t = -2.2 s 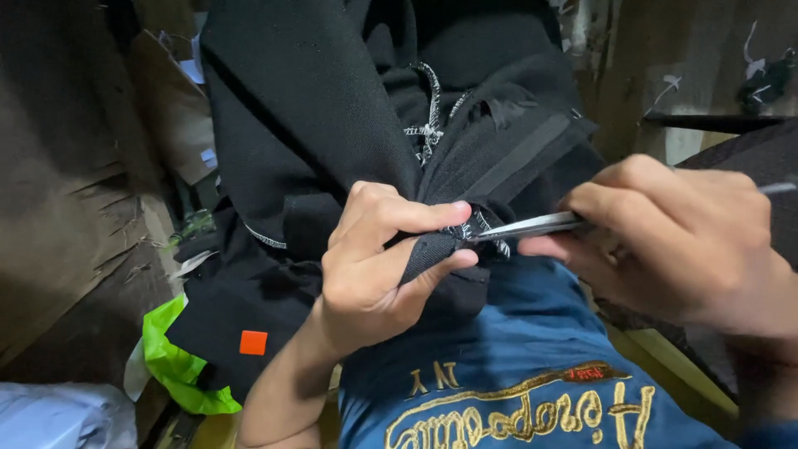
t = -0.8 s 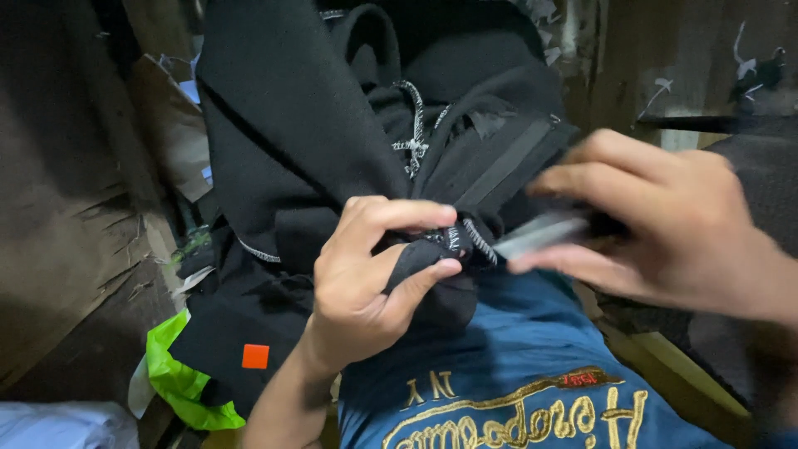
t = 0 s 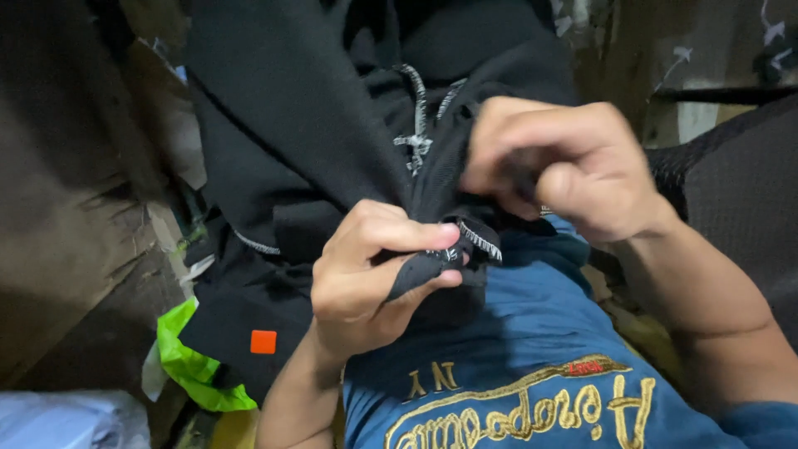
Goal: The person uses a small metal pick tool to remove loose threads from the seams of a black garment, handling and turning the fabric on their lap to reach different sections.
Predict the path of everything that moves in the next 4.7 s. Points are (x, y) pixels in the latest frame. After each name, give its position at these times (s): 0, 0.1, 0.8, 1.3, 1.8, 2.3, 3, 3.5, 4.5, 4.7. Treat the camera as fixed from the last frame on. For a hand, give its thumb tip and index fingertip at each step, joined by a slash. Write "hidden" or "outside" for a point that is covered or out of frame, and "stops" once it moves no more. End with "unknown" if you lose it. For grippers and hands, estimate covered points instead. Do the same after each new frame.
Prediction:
black garment with white seams: (378, 160) (373, 161) (357, 169) (356, 170) (357, 168) (357, 171) (365, 157) (357, 164) (356, 170) (358, 171)
small metal pick tool: (526, 172) (543, 182) (553, 238) (552, 251) (537, 255) (540, 248) (557, 215) (538, 211) (537, 256) (535, 261)
left hand: (451, 270)/(451, 260) (454, 274)/(450, 252) (449, 277)/(452, 254) (454, 287)/(439, 273) (465, 275)/(433, 274) (456, 294)/(436, 285) (451, 275)/(454, 275) (433, 291)/(441, 265) (441, 294)/(448, 277) (454, 286)/(450, 256)
right hand: (545, 181)/(473, 184) (544, 209)/(520, 202) (522, 264)/(562, 215) (534, 274)/(568, 227) (543, 274)/(562, 224) (533, 269)/(556, 221) (473, 241)/(481, 244) (532, 246)/(519, 216) (502, 276)/(558, 232) (536, 276)/(570, 234)

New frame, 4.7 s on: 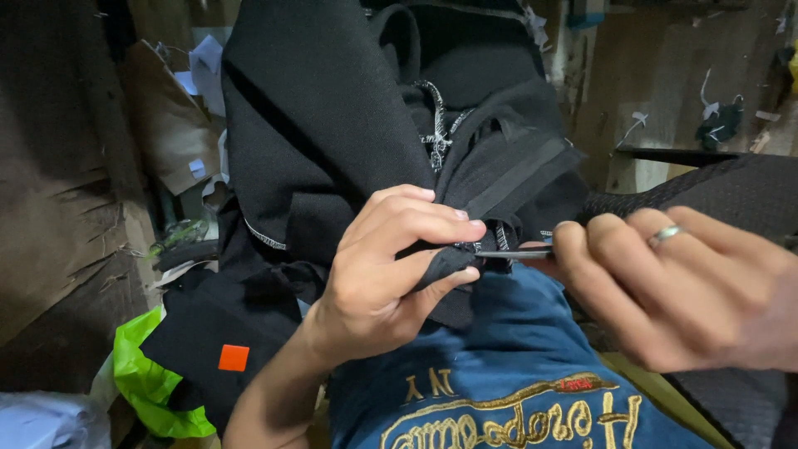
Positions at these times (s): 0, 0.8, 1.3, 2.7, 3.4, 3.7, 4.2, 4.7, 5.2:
small metal pick tool: (545, 254) (562, 253) (555, 251) (583, 216) (547, 213) (497, 181) (547, 233) (536, 253) (531, 255)
left hand: (475, 271)/(471, 246) (479, 267)/(478, 246) (478, 265)/(475, 267) (476, 256)/(463, 256) (469, 260)/(455, 256) (475, 273)/(472, 260) (465, 278)/(467, 262) (479, 275)/(462, 261) (482, 266)/(470, 258)
right hand: (546, 267)/(575, 233) (542, 271)/(579, 238) (544, 275)/(575, 238) (505, 222)/(512, 225) (478, 221)/(478, 230) (505, 201)/(475, 162) (527, 260)/(564, 220) (518, 271)/(555, 232) (532, 256)/(559, 238)

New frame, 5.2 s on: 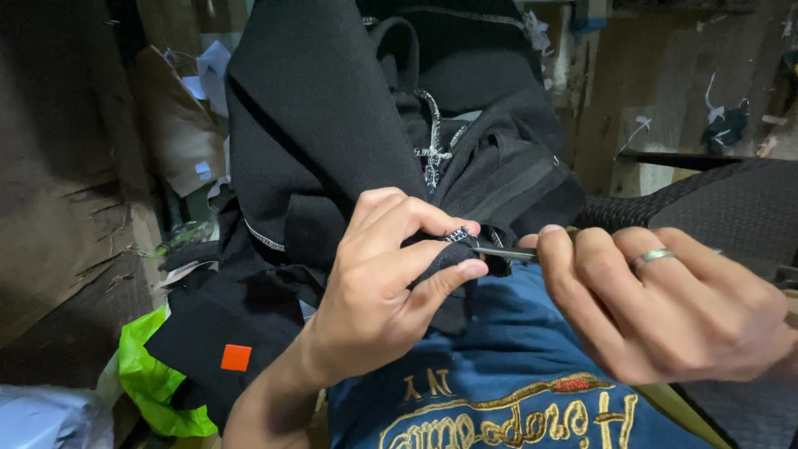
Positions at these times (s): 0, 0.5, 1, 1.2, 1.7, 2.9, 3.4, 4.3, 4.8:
small metal pick tool: (531, 254) (525, 244) (536, 260) (538, 258) (555, 275) (570, 263) (546, 203) (562, 264) (550, 273)
left hand: (481, 264)/(470, 256) (475, 254)/(477, 247) (488, 274)/(481, 251) (489, 273)/(483, 251) (491, 292)/(484, 271) (472, 260)/(463, 266) (490, 271)/(489, 270) (483, 292)/(474, 275) (495, 286)/(477, 278)
right hand: (532, 255)/(559, 238) (546, 239)/(541, 219) (527, 256)/(557, 235) (539, 263)/(555, 233) (561, 275)/(574, 254) (486, 286)/(465, 215) (483, 240)/(490, 233) (524, 283)/(569, 245) (544, 287)/(571, 244)

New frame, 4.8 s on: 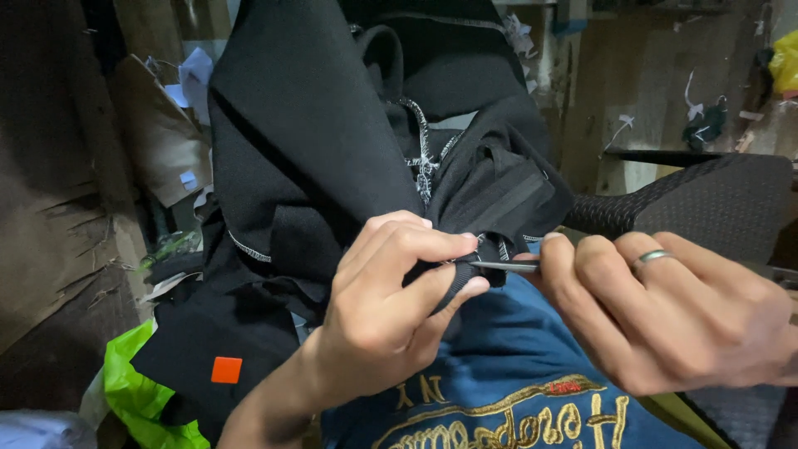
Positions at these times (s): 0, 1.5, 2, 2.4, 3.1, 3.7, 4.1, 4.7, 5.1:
small metal pick tool: (534, 267) (522, 199) (544, 259) (546, 263) (535, 269) (561, 253) (547, 269) (510, 177) (568, 196)
left hand: (480, 281)/(462, 274) (479, 287)/(468, 283) (467, 290)/(454, 285) (467, 290)/(460, 284) (476, 285)/(458, 288) (451, 270)/(454, 266) (461, 263)/(445, 268) (465, 282)/(450, 281) (457, 270)/(437, 268)
right hand: (528, 281)/(553, 238) (481, 242)/(471, 222) (512, 281)/(554, 242) (511, 282)/(556, 245) (537, 269)/(553, 244) (474, 251)/(472, 245) (467, 252)/(468, 247) (501, 212)/(482, 204) (543, 223)/(546, 192)

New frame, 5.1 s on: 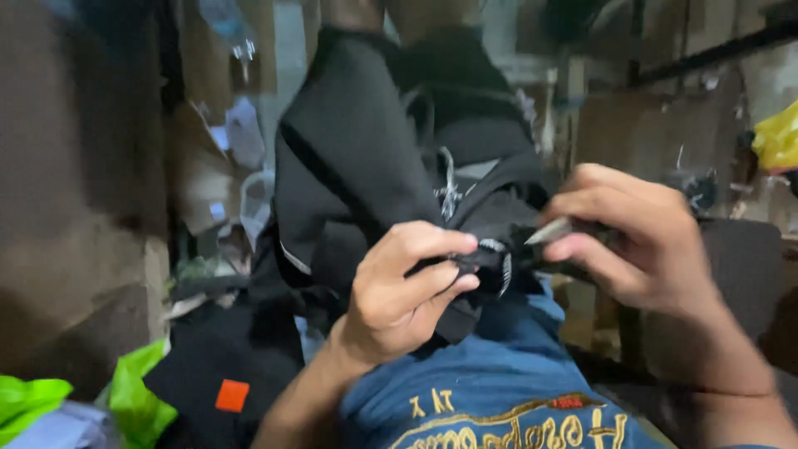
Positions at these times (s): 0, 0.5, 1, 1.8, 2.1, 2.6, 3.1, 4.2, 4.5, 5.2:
black garment with white seams: (407, 206) (409, 198) (408, 197) (411, 200) (414, 199) (411, 180) (411, 202) (416, 202) (416, 204) (410, 193)
small metal pick tool: (564, 227) (555, 264) (545, 273) (540, 263) (576, 261) (546, 241) (552, 251) (544, 291) (542, 286) (544, 245)
left hand: (471, 278)/(453, 279) (474, 280)/(456, 277) (480, 282)/(462, 280) (481, 276)/(466, 279) (480, 280)/(467, 285) (474, 271)/(471, 286) (476, 291)/(461, 291) (483, 292)/(475, 295) (481, 293)/(471, 293) (469, 272)/(476, 276)
right hand: (542, 249)/(545, 224) (530, 280)/(568, 252) (550, 288)/(569, 257) (528, 273)/(564, 249) (539, 290)/(568, 232) (479, 249)/(483, 256) (526, 285)/(535, 246) (538, 298)/(567, 275) (543, 295)/(564, 269) (489, 252)/(500, 253)

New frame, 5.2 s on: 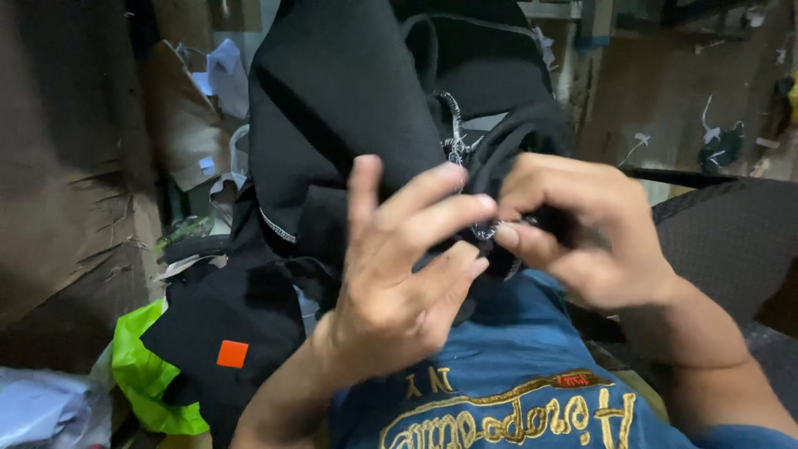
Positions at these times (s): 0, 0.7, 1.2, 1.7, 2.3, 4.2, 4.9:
black garment with white seams: (401, 160) (403, 168) (404, 169) (404, 169) (405, 172) (455, 138) (437, 121)
small metal pick tool: (561, 224) (566, 256) (562, 261) (546, 267) (578, 259) hidden hidden
left hand: (470, 254)/(478, 261) (459, 265)/(467, 272) (459, 267)/(470, 276) (467, 260)/(477, 270) (470, 268)/(468, 269) (256, 237)/(262, 226) (322, 229)/(331, 170)
right hand: (495, 232)/(507, 231) (530, 283)/(576, 234) (537, 273)/(573, 242) (554, 263)/(582, 251) (530, 294)/(548, 217) (565, 161)/(539, 102) (440, 198)/(445, 202)

